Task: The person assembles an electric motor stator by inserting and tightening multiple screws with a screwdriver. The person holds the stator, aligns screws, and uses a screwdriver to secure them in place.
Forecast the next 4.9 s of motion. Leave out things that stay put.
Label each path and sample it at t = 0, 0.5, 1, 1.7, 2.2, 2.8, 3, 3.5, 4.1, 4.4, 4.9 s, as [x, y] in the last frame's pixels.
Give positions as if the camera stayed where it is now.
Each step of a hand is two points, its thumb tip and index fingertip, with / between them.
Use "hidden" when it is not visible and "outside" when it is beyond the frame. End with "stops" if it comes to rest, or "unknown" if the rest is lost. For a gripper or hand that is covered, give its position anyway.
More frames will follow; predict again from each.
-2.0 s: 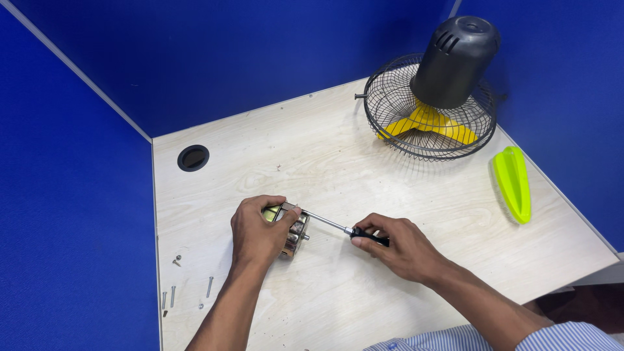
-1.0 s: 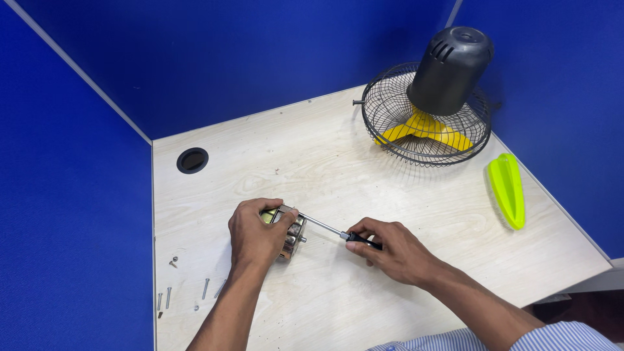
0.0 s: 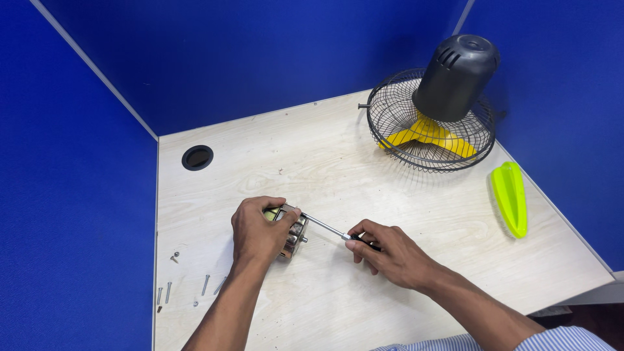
left hand: [300, 215]/[285, 209] [301, 217]/[279, 203] [229, 228]/[221, 222] [217, 233]/[214, 224] [278, 201]/[277, 189] [285, 200]/[286, 194] [284, 199]/[286, 195] [278, 198]/[278, 194] [279, 206]/[278, 206] [285, 209]/[280, 209] [284, 209]/[277, 211]

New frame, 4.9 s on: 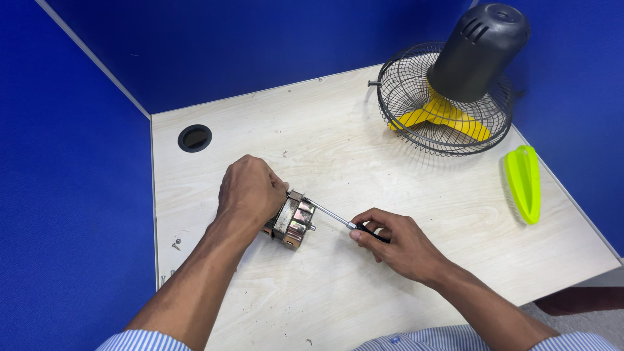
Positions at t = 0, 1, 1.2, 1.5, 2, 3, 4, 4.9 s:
metal electric motor stator: [289, 219] [288, 220] [287, 217] [291, 211] [287, 191] [285, 196] stops
black-handled screwdriver: [359, 228] [355, 235] [356, 234] [357, 233] [357, 232] [383, 218] [382, 224] [382, 224]
long silver screw: hidden hidden hidden hidden hidden [323, 202] [323, 202] [315, 217]
left hand: [284, 192]/[277, 194] [259, 186]/[258, 194] [250, 195]/[243, 202] [256, 186]/[254, 192] [270, 171]/[271, 174] [293, 217]/[291, 217] [309, 230]/[316, 236] [250, 207]/[269, 202]
right hand: [351, 236]/[354, 233] [348, 242]/[350, 235] [350, 242]/[351, 234] [350, 241]/[353, 235] [350, 242]/[353, 234] [376, 230]/[383, 219] [332, 220]/[331, 213] [320, 220]/[325, 213]

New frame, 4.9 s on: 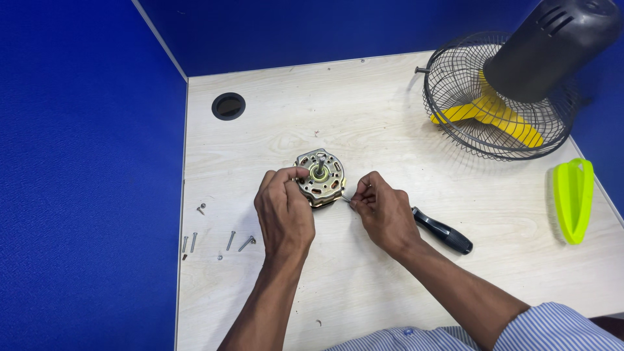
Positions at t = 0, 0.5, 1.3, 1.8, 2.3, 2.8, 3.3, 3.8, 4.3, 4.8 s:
metal electric motor stator: [319, 177] [317, 174] [315, 173] [314, 173] [312, 173] [308, 169] stops
long silver screw: [346, 199] [344, 195] [342, 193] [336, 196] [327, 198] [320, 194] [318, 190] [319, 191] [321, 191] hidden
left hand: [286, 179]/[304, 177] [343, 190]/[309, 157] [336, 191]/[310, 160] [335, 185]/[302, 151] [327, 203]/[335, 205] [317, 198]/[323, 194] [317, 198]/[323, 197] [314, 201]/[323, 197] [319, 200]/[326, 196] [319, 199]/[329, 193]
right hand: [352, 203]/[357, 197] [352, 197]/[359, 193] [347, 198]/[355, 183] [347, 195]/[362, 173] [352, 190]/[356, 166] [338, 199]/[347, 160] [338, 214]/[334, 212] [327, 223]/[322, 207] [332, 219]/[330, 217] [326, 190]/[327, 190]

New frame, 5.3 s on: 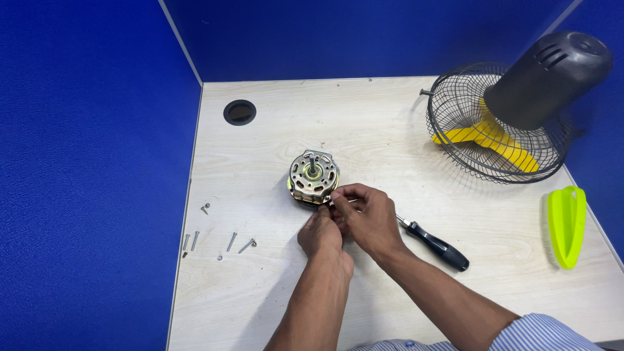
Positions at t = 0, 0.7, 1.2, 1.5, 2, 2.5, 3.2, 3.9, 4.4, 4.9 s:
small silver nut: hidden hidden [363, 194] [335, 191] [324, 194] stops
left hand: [324, 207]/[335, 205] [317, 209]/[322, 207] [319, 209]/[325, 208] [317, 207]/[324, 206] [320, 205]/[334, 201] stops
right hand: [335, 197]/[332, 198] [375, 197]/[373, 188] [363, 188]/[366, 189] [338, 197]/[336, 191] [328, 201]/[328, 196] stops

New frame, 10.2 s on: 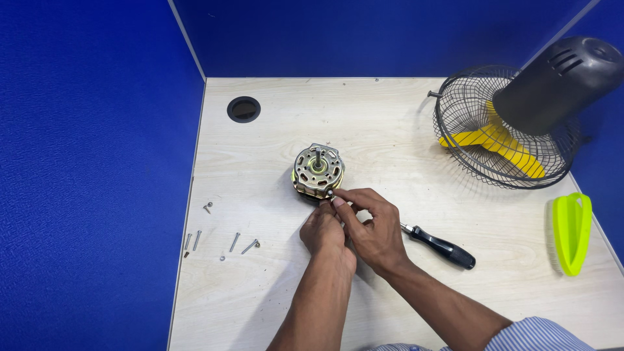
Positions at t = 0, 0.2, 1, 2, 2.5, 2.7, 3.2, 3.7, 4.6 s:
metal electric motor stator: [318, 172] [319, 172] [318, 172] [322, 175] [324, 168] [324, 165] [322, 164] [332, 180] [339, 188]
black-handled screwdriver: [419, 234] [419, 234] [419, 234] [419, 234] [419, 234] [430, 239] [429, 230] [412, 227] [404, 231]
left hand: [324, 202]/[336, 199] [324, 201]/[335, 199] [326, 202]/[336, 199] [333, 207]/[337, 213] [341, 200]/[322, 148] [342, 185]/[320, 149] [334, 170]/[308, 150] [324, 167]/[310, 169] [336, 175]/[318, 177]
right hand: [337, 205]/[335, 195] [338, 204]/[337, 192] [343, 207]/[337, 193] [356, 211]/[354, 195] [386, 239]/[397, 215] [394, 233]/[399, 223] [400, 215]/[399, 211] [389, 213]/[383, 213] [372, 219]/[376, 220]

